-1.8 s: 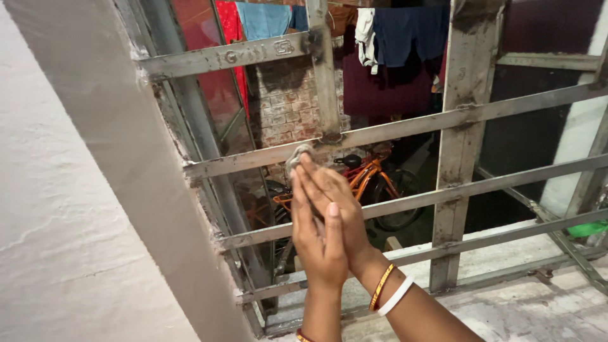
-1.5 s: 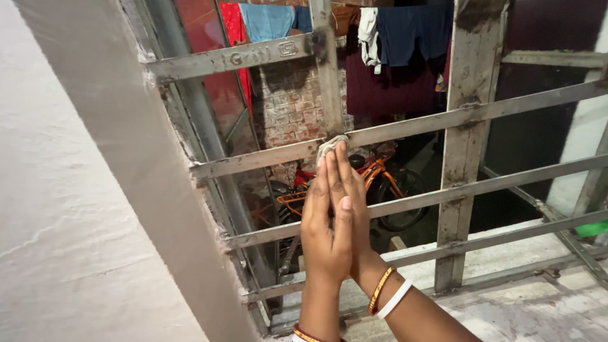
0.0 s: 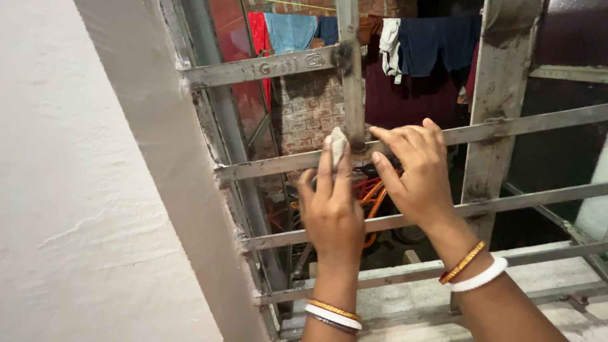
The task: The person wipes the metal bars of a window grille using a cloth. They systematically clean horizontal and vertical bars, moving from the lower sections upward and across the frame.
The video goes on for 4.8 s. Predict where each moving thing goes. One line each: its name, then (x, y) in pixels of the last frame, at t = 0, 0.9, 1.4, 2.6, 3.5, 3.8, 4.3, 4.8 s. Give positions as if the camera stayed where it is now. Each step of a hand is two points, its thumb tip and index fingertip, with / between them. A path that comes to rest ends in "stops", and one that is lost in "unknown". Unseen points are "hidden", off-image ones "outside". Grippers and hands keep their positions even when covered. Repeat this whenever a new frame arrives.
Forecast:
small grey cleaning cloth: (337, 148) (279, 155) (271, 159) (247, 168) (239, 175) (245, 188) (260, 204) (232, 189)
left hand: (340, 183)/(345, 143) (292, 185)/(291, 149) (281, 191)/(276, 153) (258, 193)/(247, 156) (256, 194)/(237, 166) (259, 206)/(238, 177) (237, 224)/(251, 184) (272, 267)/(260, 243)
right hand: (376, 153)/(375, 128) (370, 161)/(373, 136) (368, 161)/(372, 135) (369, 162)/(372, 136) (370, 160)/(372, 135) (370, 158)/(372, 130) (269, 245)/(262, 203) (255, 223)/(227, 194)

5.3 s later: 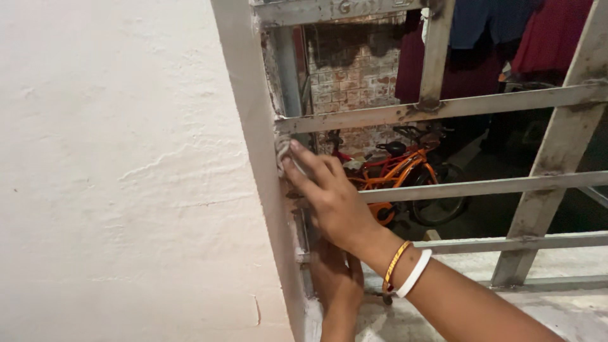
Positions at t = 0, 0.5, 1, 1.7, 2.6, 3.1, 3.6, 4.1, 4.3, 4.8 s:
small grey cleaning cloth: (286, 157) (287, 159) (287, 172) (287, 181) (293, 194) (318, 190) (326, 199) (299, 201) (320, 205) (299, 206)
left hand: (351, 240)/(339, 220) (355, 244)/(350, 245) (356, 247)/(347, 232) (355, 246)/(342, 226) (355, 245)/(342, 232) (351, 246)/(350, 252) (355, 243)/(352, 244) (354, 248)/(340, 228) (354, 247)/(351, 250) (353, 246)/(346, 241)
right hand: (315, 201)/(285, 161) (325, 192)/(293, 161) (319, 206)/(294, 175) (318, 205)/(292, 182) (315, 208)/(289, 202) (337, 199)/(316, 192) (351, 199)/(330, 199) (319, 213)/(300, 203) (341, 206)/(321, 202) (327, 215)/(305, 206)

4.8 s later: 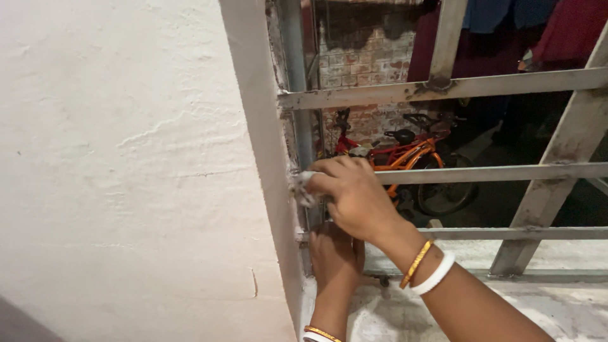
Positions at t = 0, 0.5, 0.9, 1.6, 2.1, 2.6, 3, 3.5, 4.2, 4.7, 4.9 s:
small grey cleaning cloth: (306, 189) (301, 181) (330, 179) (331, 182) (354, 182) (313, 195) (325, 184) (325, 180) (327, 181) (315, 180) (347, 177)
left hand: (358, 233)/(351, 228) (359, 235)/(343, 217) (357, 232)/(351, 234) (355, 234)/(352, 230) (347, 230)/(342, 214) (327, 213)/(306, 191) (343, 203)/(327, 177) (337, 205)/(327, 175) (344, 203)/(324, 184) (328, 210)/(315, 178) (352, 203)/(343, 172)
right hand: (334, 200)/(313, 189) (325, 196)/(305, 177) (357, 187)/(336, 172) (359, 191)/(336, 177) (374, 192)/(358, 179) (403, 200)/(402, 165) (427, 184)/(431, 170) (428, 184)/(432, 169) (427, 186)/(432, 170) (420, 191)/(432, 169) (420, 193)/(433, 169)

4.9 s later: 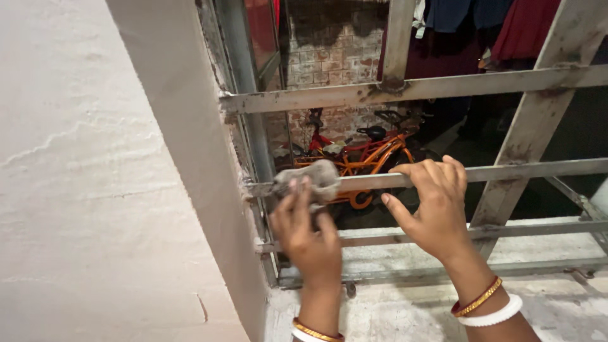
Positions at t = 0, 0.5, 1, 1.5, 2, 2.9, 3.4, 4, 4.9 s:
small grey cleaning cloth: (310, 183) (285, 188) (279, 189) (343, 185) (348, 179) (360, 194) (374, 191) (327, 196) (344, 189)
left hand: (317, 210)/(305, 178) (302, 217)/(287, 185) (295, 217)/(277, 184) (339, 217)/(335, 180) (348, 203)/(342, 170) (350, 218)/(345, 179) (368, 216)/(363, 176) (338, 216)/(329, 173) (310, 211)/(309, 175)
right hand: (384, 197)/(396, 172) (383, 198)/(396, 170) (386, 198)/(398, 172) (385, 200)/(399, 171) (386, 200)/(399, 172) (388, 201)/(398, 172) (391, 200)/(399, 171) (341, 224)/(328, 193) (358, 205)/(334, 181)

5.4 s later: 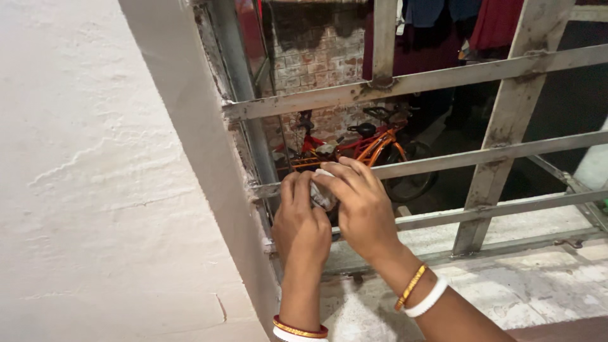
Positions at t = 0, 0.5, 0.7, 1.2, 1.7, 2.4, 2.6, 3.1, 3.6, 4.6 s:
small grey cleaning cloth: (323, 191) (351, 184) (324, 190) (356, 185) (370, 185) (369, 177) (367, 178) (386, 179) (346, 183) (382, 184)
left hand: (312, 206)/(308, 173) (313, 206)/(311, 175) (315, 201)/(311, 176) (311, 205)/(311, 174) (312, 208)/(311, 173) (312, 208)/(311, 175) (312, 208)/(310, 175) (312, 208)/(308, 175) (335, 180)/(332, 177) (349, 188)/(327, 177)
right hand: (343, 195)/(318, 174) (372, 192)/(347, 178) (340, 204)/(323, 192) (377, 195)/(354, 185) (389, 196)/(369, 189) (378, 189)/(368, 184) (375, 196)/(360, 173) (393, 189)/(372, 159) (372, 204)/(346, 170) (393, 191)/(369, 159)

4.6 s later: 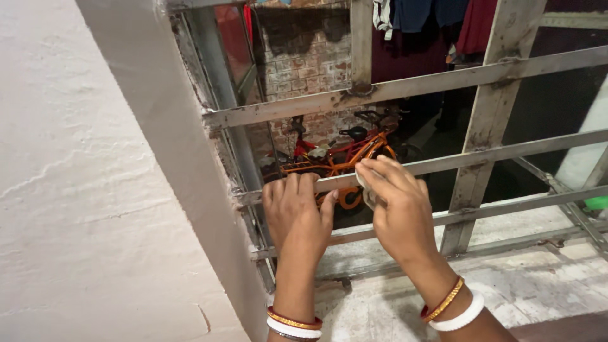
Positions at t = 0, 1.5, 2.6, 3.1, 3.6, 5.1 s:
small grey cleaning cloth: (368, 189) (368, 187) (367, 196) (363, 189) (341, 178) (347, 178)
right hand: (379, 196)/(355, 163) (380, 197)/(359, 168) (382, 219)/(361, 189) (376, 214)/(355, 187) (357, 207)/(336, 176) (369, 209)/(342, 177)

